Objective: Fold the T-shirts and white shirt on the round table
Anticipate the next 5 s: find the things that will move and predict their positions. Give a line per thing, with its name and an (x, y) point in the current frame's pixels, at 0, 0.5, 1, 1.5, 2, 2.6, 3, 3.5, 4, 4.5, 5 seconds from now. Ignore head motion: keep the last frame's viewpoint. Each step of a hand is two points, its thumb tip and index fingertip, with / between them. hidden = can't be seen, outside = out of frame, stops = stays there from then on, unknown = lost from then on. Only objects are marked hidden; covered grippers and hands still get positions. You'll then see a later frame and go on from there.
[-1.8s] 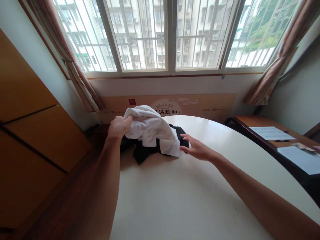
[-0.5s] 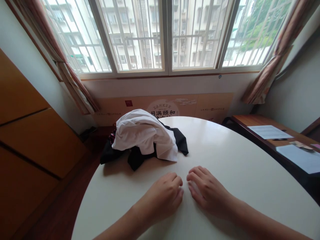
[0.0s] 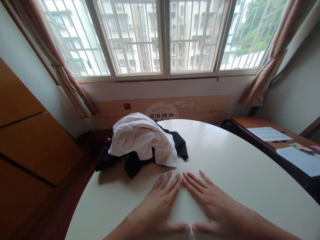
white T-shirt: (142, 137) (142, 137) (142, 137) (142, 137) (142, 137) (142, 137) (142, 137) (142, 137) (148, 137) (185, 207) (196, 199)

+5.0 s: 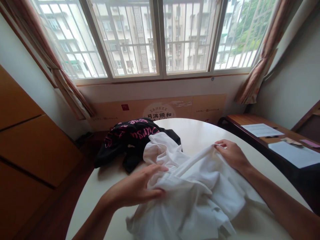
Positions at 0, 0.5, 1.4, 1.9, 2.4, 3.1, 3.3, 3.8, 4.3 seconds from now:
white T-shirt: (187, 188) (179, 187) (188, 190) (187, 201) (193, 189) (192, 190) (191, 191) (180, 181) (183, 177)
left hand: (164, 193)/(167, 172) (154, 158)/(156, 163) (141, 160)/(137, 159) (156, 177)/(155, 172) (146, 150)/(146, 154) (135, 149)/(127, 144) (168, 188)/(169, 171) (178, 178)/(170, 196) (200, 208)/(202, 207)
right hand: (215, 145)/(215, 145) (195, 175)/(195, 174) (229, 160)/(237, 174) (196, 188)/(203, 191) (221, 140)/(224, 143) (221, 141)/(217, 138) (221, 180)/(220, 176) (206, 154)/(204, 144) (208, 211)/(180, 184)

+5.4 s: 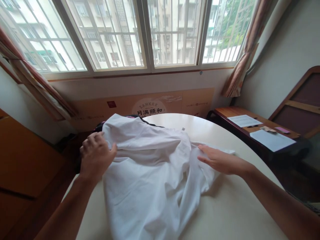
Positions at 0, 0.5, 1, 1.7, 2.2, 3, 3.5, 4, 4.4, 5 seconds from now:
white T-shirt: (153, 172) (163, 167) (175, 185) (164, 178) (163, 177) (165, 173) (164, 178) (155, 167) (154, 170) (160, 181)
left hand: (116, 144)/(106, 135) (158, 202)/(155, 181) (169, 180)/(170, 176) (120, 112)/(113, 112) unknown
right hand: (198, 159)/(194, 150) (210, 141)/(208, 135) (202, 154)/(192, 148) (209, 141)/(213, 134) (211, 146)/(207, 136) (204, 140)/(201, 136) (219, 135)/(217, 135) (189, 178)/(185, 155) (192, 171)/(194, 172) unknown

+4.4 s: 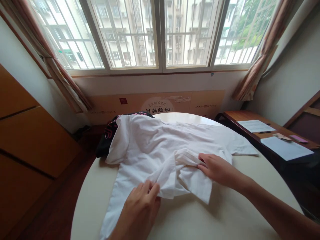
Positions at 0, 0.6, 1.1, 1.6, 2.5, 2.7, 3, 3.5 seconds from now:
white T-shirt: (162, 160) (168, 169) (174, 180) (172, 168) (168, 163) stops

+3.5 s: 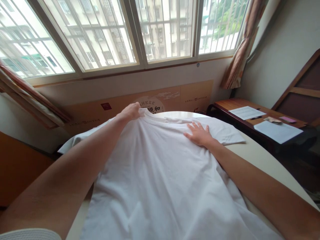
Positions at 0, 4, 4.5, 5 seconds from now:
white T-shirt: (162, 175) (161, 202) (164, 186) (161, 176)
left hand: (139, 115)/(139, 110) (82, 230)/(95, 208) (106, 123)/(102, 125) (109, 109)/(108, 109)
right hand: (184, 132)/(188, 124) (216, 163)/(211, 151) (198, 133)/(197, 125) (186, 127)/(190, 121)

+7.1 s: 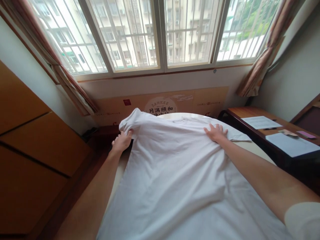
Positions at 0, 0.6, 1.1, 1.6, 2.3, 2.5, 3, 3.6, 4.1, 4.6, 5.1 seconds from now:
white T-shirt: (178, 173) (183, 170) (184, 168) (184, 168) (184, 168) (184, 168) (184, 168) (184, 168) (181, 157) (171, 159) (156, 166)
left hand: (131, 128)/(123, 130) (169, 152)/(167, 139) (169, 151)/(166, 139) (169, 151)/(166, 139) (170, 154)/(167, 141) (180, 191)/(182, 166) (164, 219)/(172, 192) (176, 140)/(168, 131) (176, 140)/(168, 131) unknown
right hand: (204, 126)/(210, 124) (211, 121)/(211, 120) (202, 168)/(201, 155) (236, 172)/(234, 158) outside/(209, 236) (248, 227)/(242, 197) (242, 197)/(242, 172) (208, 127)/(209, 123) (235, 132)/(246, 134) (225, 122)/(230, 122) (173, 129)/(173, 122)

